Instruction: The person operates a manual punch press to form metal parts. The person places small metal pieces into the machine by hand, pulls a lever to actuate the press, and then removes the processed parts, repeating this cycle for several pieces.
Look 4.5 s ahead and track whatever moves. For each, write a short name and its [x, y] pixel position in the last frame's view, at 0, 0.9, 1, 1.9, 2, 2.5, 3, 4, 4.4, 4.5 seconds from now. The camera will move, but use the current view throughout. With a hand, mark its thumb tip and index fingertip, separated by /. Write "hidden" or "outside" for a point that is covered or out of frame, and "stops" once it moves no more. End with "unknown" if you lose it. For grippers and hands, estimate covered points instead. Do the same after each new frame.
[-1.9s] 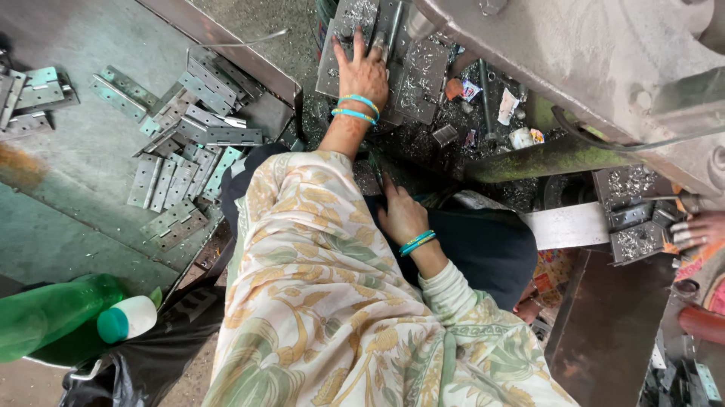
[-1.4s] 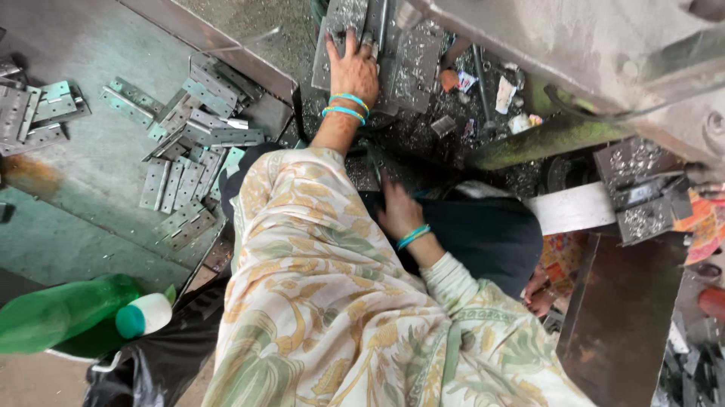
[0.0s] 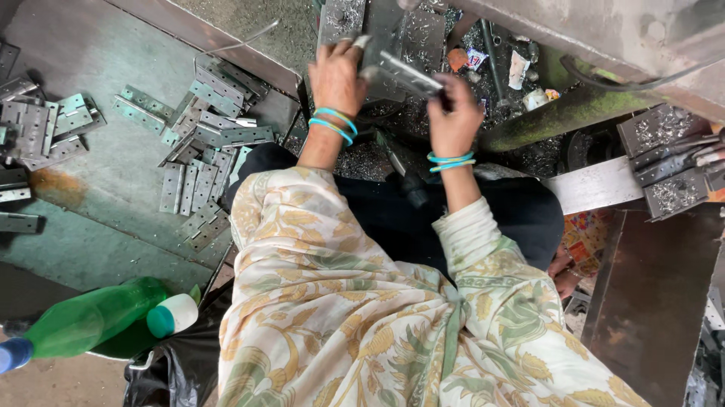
press lever with black handle: [400, 167] [387, 179] [387, 179] [388, 171] [384, 176] [384, 176] [380, 161] [380, 160] [385, 161] [386, 159]
steel hinge: [408, 75] [381, 51] [383, 52] [386, 27] [386, 21] stops
left hand: [367, 72]/[364, 48] [373, 85]/[370, 66] [373, 85]/[371, 65] [374, 57]/[374, 46] [374, 60]/[374, 50] [380, 55]/[371, 35] [304, 92]/[296, 76] [261, 166]/[266, 150] [256, 172]/[263, 165] [247, 177]/[253, 171]
right hand: [426, 98]/[432, 78] [386, 205]/[394, 170] [385, 208]/[395, 170] [391, 202]/[396, 168] [387, 206]/[392, 172] [392, 200]/[390, 166] [383, 187]/[385, 154] [382, 187]/[386, 152] stops

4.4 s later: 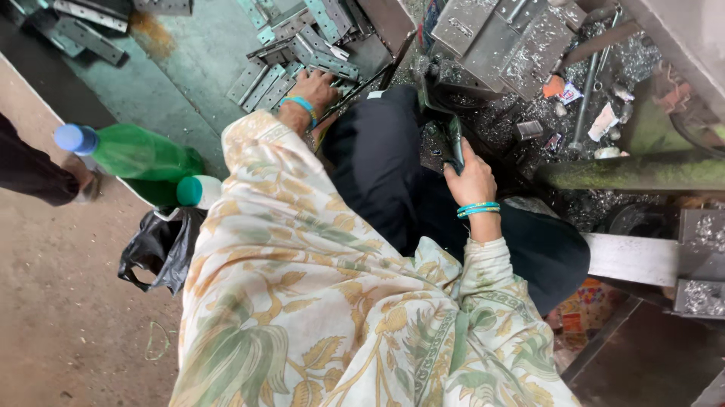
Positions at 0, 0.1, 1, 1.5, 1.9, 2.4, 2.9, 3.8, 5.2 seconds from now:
press lever with black handle: [455, 141] [458, 140] [466, 142] [464, 139] [457, 145] [454, 153] [451, 158] [458, 144] [452, 147]
steel hinge: [308, 86] [303, 85] [503, 47] [509, 27] [507, 27] [507, 29] [510, 29] [514, 16] [520, 2]
left hand: [325, 102]/[333, 99] [316, 104]/[322, 101] [479, 81]/[484, 70] [487, 67]/[484, 60] [487, 68]/[486, 59] [489, 67]/[488, 57] [492, 69]/[490, 59] [488, 43]/[492, 32] [497, 36]/[497, 21]
right hand: [445, 164]/[463, 134] [446, 165]/[465, 135] [449, 168]/[470, 138] [449, 171]/[470, 139] [443, 176]/[464, 144] [442, 176]/[461, 148] [438, 182]/[460, 150] [447, 174]/[467, 144] [438, 173]/[457, 145]

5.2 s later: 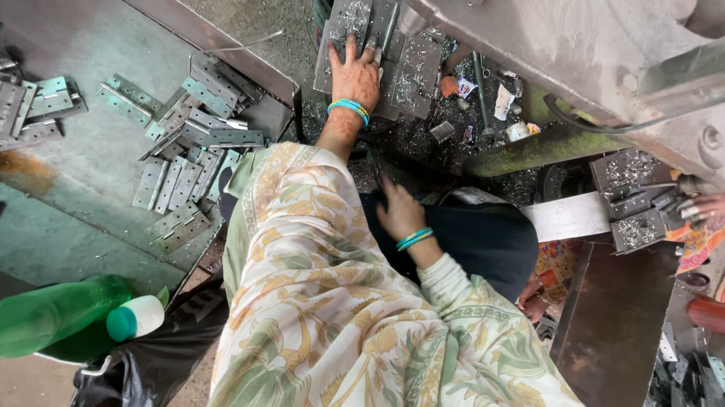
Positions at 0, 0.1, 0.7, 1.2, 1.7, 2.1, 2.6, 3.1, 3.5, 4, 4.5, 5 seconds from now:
steel hinge: [387, 34] [388, 28] [382, 58] [377, 84] [405, 96] [377, 68] [374, 64] [376, 56] [374, 60] [385, 45] [382, 41] [386, 36]
left hand: [380, 68]/[375, 54] [380, 66]/[376, 50] [369, 98]/[367, 86] [367, 110]/[367, 97] [380, 90]/[383, 76] [376, 100]/[366, 81] [368, 87]/[363, 81] [372, 85]/[364, 73] [369, 96]/[365, 88] [372, 85]/[370, 76] [371, 75]/[369, 69] [375, 75]/[371, 60]
right hand: [375, 206]/[382, 174] [372, 211]/[380, 179] [382, 197]/[387, 165] [380, 190]/[389, 162] [420, 116]/[429, 102] [388, 120]/[390, 94] [375, 197]/[386, 160] [376, 203]/[385, 168] [377, 195]/[385, 160] [383, 199]/[390, 166] [380, 204]/[387, 173] [381, 199]/[386, 165]

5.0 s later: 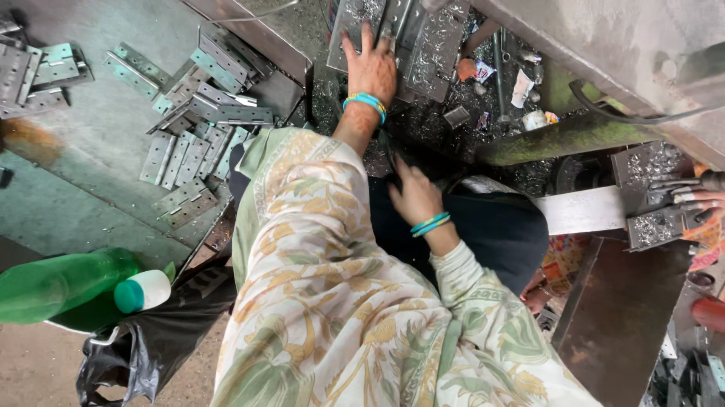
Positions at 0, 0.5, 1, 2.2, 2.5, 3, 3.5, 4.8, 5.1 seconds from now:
press lever with black handle: [392, 161] [384, 175] [382, 154] [388, 153] [392, 161] [391, 159] [382, 176] [379, 173] [378, 169]
steel hinge: [163, 158] [163, 158] [163, 158] [164, 147] [259, 73] [389, 68] [388, 50] [391, 26] [391, 22]
left hand: [389, 66]/[386, 50] [372, 60]/[370, 41] [229, 174]/[214, 159] [163, 160]/[136, 137] [264, 86]/[243, 49] [381, 100]/[375, 87] [379, 84]/[375, 71] [377, 65]/[377, 54] [378, 53]/[378, 43]
right hand: [389, 192]/[396, 159] [380, 199]/[387, 166] [380, 179]/[387, 150] [387, 180]/[394, 150] [388, 183]/[396, 153] [386, 186]/[394, 151] [377, 199]/[391, 164] stops

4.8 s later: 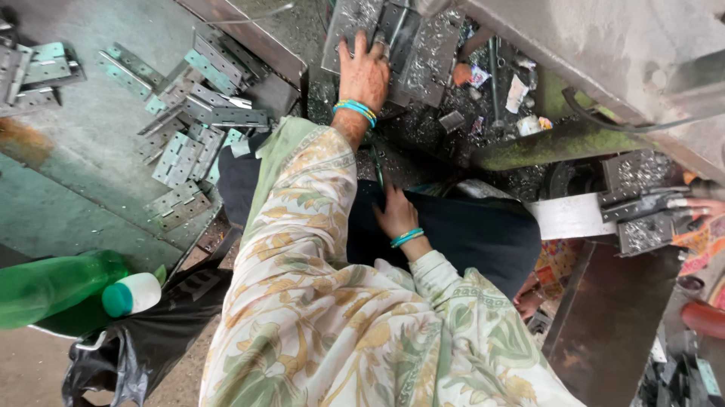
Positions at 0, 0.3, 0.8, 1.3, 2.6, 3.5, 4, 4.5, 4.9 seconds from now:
steel hinge: [394, 32] [394, 28] [394, 24] [396, 17] [403, 82] [379, 51] [375, 49] [382, 44] [382, 38]
left hand: [380, 70]/[380, 59] [381, 57]/[381, 48] [383, 61]/[382, 47] [381, 57]/[384, 38] [364, 74]/[370, 54] [370, 82]/[367, 68] [368, 79]/[364, 67] [373, 72]/[372, 59] [369, 67]/[371, 50]
right hand: [375, 208]/[388, 171] [376, 203]/[385, 168] [380, 194]/[388, 163] [375, 198]/[385, 165] [419, 104]/[431, 91] [370, 196]/[382, 163] [365, 200]/[376, 165] [370, 201]/[380, 167] [371, 199]/[380, 165]

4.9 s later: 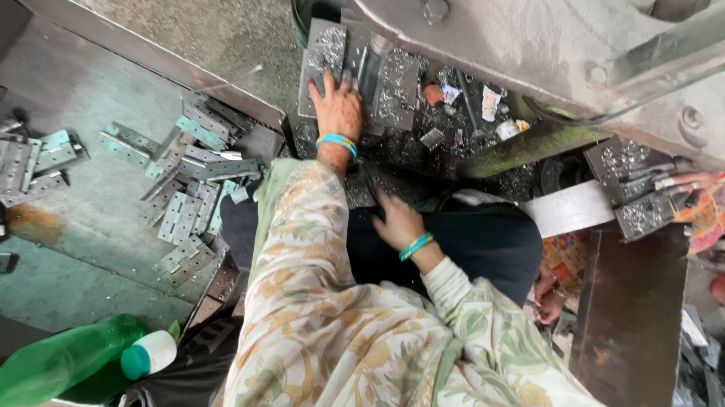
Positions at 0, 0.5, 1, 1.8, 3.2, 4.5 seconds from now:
press lever with black handle: [373, 190] [374, 193] [369, 199] [359, 183] [374, 184] [376, 199]
steel hinge: [361, 70] [363, 50] [363, 44] [366, 44] [366, 44] hidden
steel hinge: [179, 218] [179, 218] [179, 218] [172, 214] [360, 87] [361, 81]
left hand: [352, 99]/[352, 84] [356, 94]/[354, 81] [361, 87]/[352, 71] [187, 226]/[157, 217] [364, 125]/[362, 108] [359, 111]/[354, 102]
right hand: [375, 219]/[378, 186] [374, 214]/[375, 182] [373, 228]/[374, 207] [365, 207]/[365, 188] [373, 207]/[373, 186] [370, 224]/[367, 210]

